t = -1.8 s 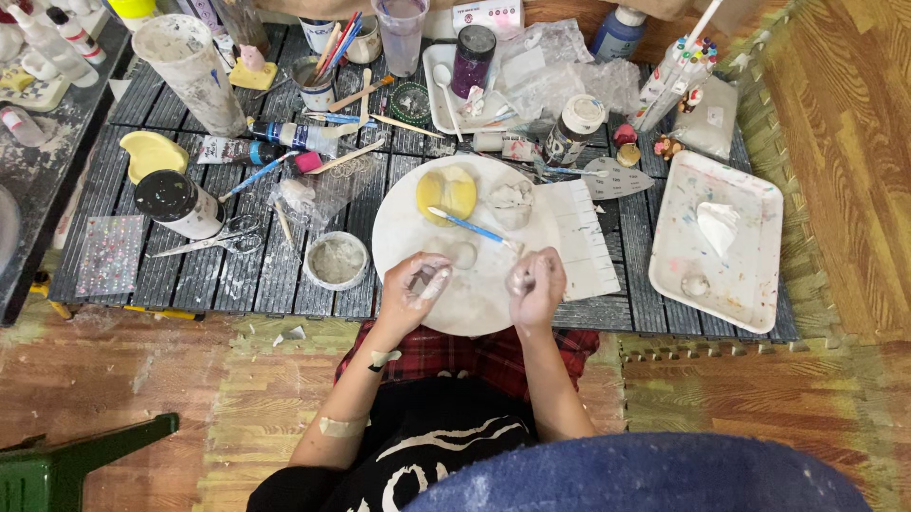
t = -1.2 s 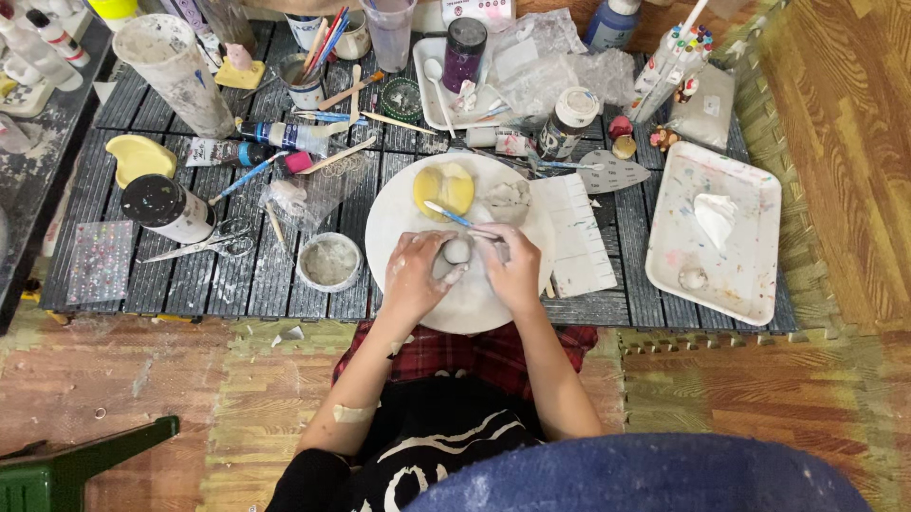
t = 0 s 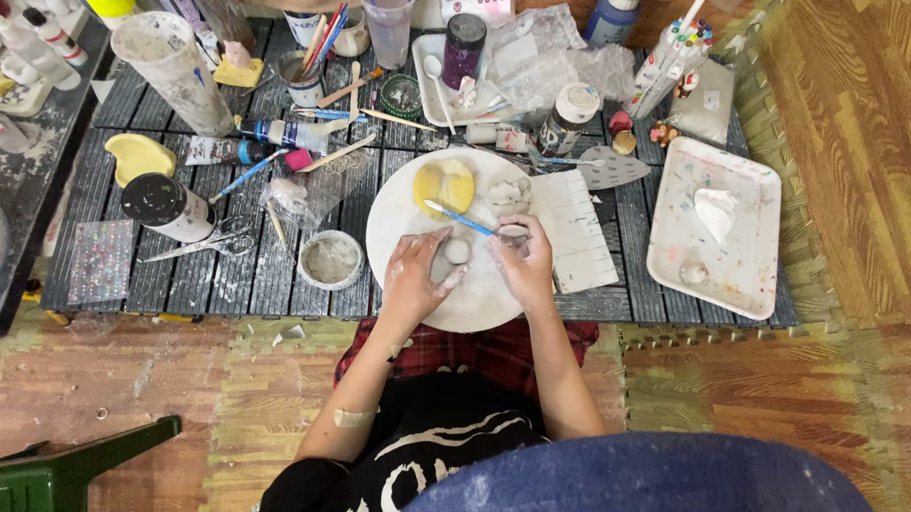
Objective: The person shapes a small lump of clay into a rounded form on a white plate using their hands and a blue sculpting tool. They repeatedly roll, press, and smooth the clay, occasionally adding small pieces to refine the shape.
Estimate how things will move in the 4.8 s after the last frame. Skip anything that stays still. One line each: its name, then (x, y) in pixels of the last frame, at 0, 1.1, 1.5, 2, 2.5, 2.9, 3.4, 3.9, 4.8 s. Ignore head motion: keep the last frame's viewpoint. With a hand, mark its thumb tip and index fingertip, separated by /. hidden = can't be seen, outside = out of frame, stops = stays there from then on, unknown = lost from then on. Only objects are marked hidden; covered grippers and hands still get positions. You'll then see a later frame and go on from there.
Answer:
right hand: (494, 241)/(505, 223) (513, 232)/(515, 231) (501, 234)/(506, 232) (502, 234)/(507, 230) (502, 234)/(506, 217) (501, 234)/(505, 218) (505, 231)/(502, 225) (502, 237)/(512, 218) (505, 241)/(522, 203)

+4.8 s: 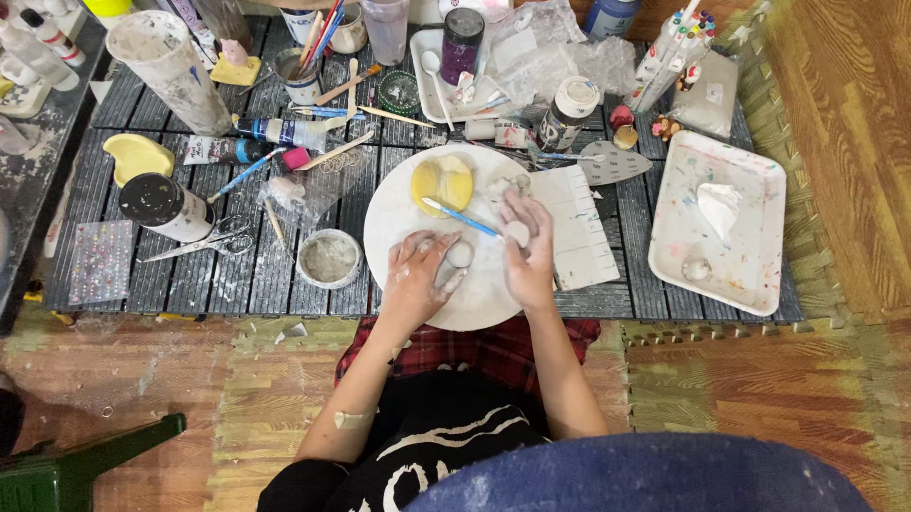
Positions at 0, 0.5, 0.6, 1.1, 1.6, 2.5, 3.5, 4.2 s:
small round gray clay ball: (460, 255) (466, 260) (467, 261) (465, 260) (504, 237) stops
small flattened gray clay piece: (517, 235) (508, 234) (507, 237) (514, 233) (529, 222) (596, 257) (588, 229) (554, 243)
round white plate: (457, 238) (457, 238) (457, 238) (457, 238) (457, 238) (501, 241) (531, 239) (531, 239)
left hand: (464, 275)/(456, 235) (470, 288)/(459, 237) (472, 285)/(459, 234) (464, 275)/(453, 240) (483, 281)/(474, 258) (461, 245)/(440, 218) (546, 264)/(540, 228) (541, 263)/(540, 229)
right hand: (506, 238)/(523, 200) (492, 240)/(510, 203) (491, 240)/(506, 204) (500, 239)/(508, 210) (517, 230)/(520, 206) (579, 258)/(591, 235) (582, 238)/(607, 211) (553, 250)/(554, 237)

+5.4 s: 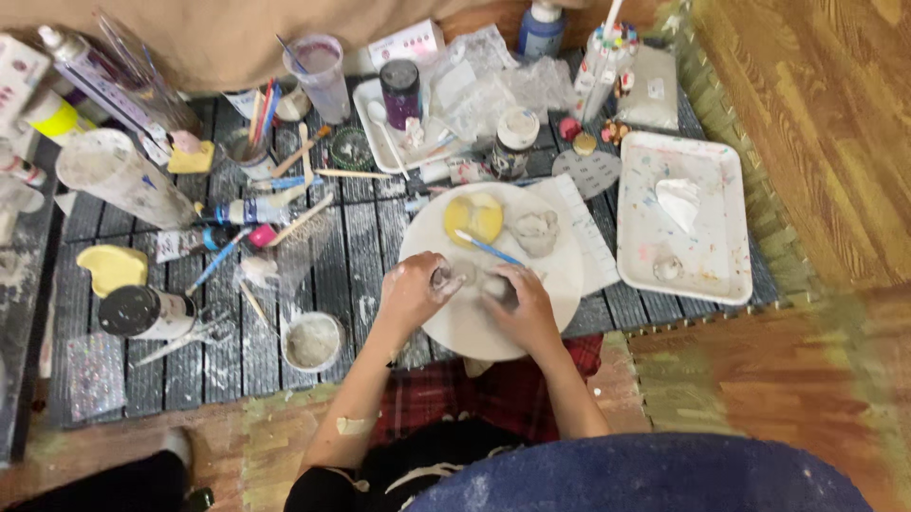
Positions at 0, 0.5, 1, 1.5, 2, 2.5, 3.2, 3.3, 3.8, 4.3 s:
small flattened gray clay piece: (492, 286) (480, 299) (478, 291) (481, 288) (496, 311) (496, 311) (477, 310) stops
thin blue paintbrush: (298, 60) (298, 60) (276, 49) (278, 26) (358, 203) (556, 317) (561, 320) (541, 319) (563, 305) (544, 308)
left hand: (462, 281)/(442, 278) (294, 78)/(285, 75) (282, 55)/(264, 41) (267, 23)/(246, 11) (411, 223)/(415, 205) (491, 356)/(469, 310) (483, 333)/(474, 298) stops
right hand: (484, 299)/(496, 271) (480, 305)/(479, 283) (483, 285)/(483, 272) (487, 281)/(488, 268) (505, 298)/(515, 275) (560, 303)/(551, 298) (582, 307)/(570, 309) (562, 303)/(551, 307) (585, 292)/(575, 294) (566, 291)/(557, 291)

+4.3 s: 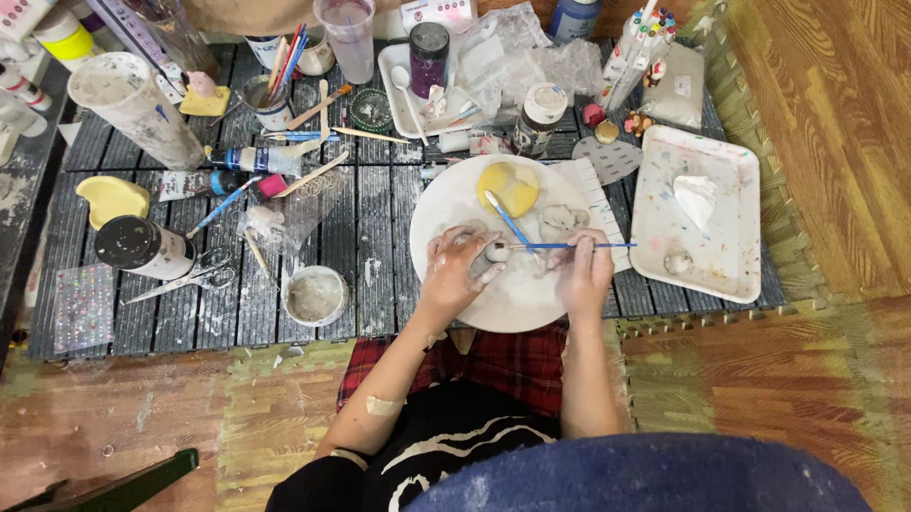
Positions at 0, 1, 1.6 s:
right hand: (586, 238)/(577, 238) (602, 249)/(585, 251) (577, 229)/(564, 231)

